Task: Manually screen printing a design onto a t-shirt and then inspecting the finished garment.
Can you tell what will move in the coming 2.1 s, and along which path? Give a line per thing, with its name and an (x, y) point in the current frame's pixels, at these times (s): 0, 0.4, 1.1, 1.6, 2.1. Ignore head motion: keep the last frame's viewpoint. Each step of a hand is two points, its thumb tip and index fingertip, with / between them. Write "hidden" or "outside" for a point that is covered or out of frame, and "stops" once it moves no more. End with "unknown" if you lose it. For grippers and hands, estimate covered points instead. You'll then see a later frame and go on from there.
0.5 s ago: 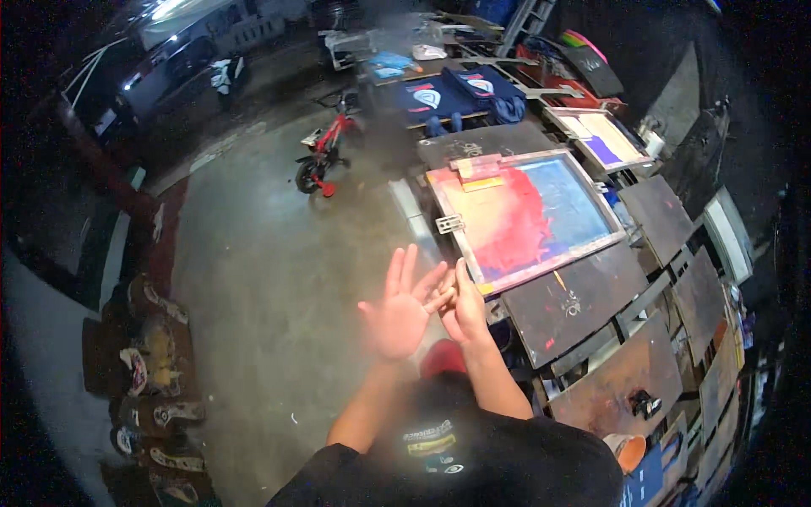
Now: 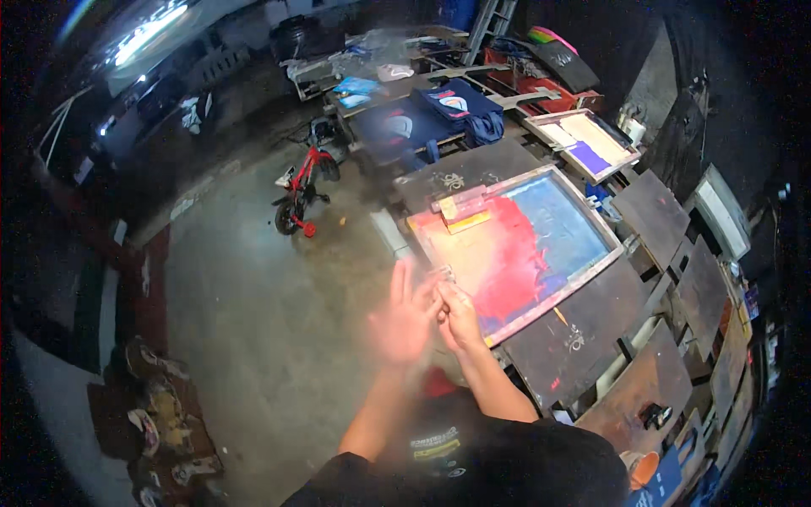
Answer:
left hand: (359, 315)/(400, 260) (410, 232)/(448, 213) (466, 210)/(477, 214) (432, 216)/(430, 217) (435, 218)/(432, 225)
right hand: (441, 281)/(433, 288) (478, 227)/(475, 247) (535, 261)/(526, 264) (493, 333)/(521, 348) (497, 337)/(519, 358)

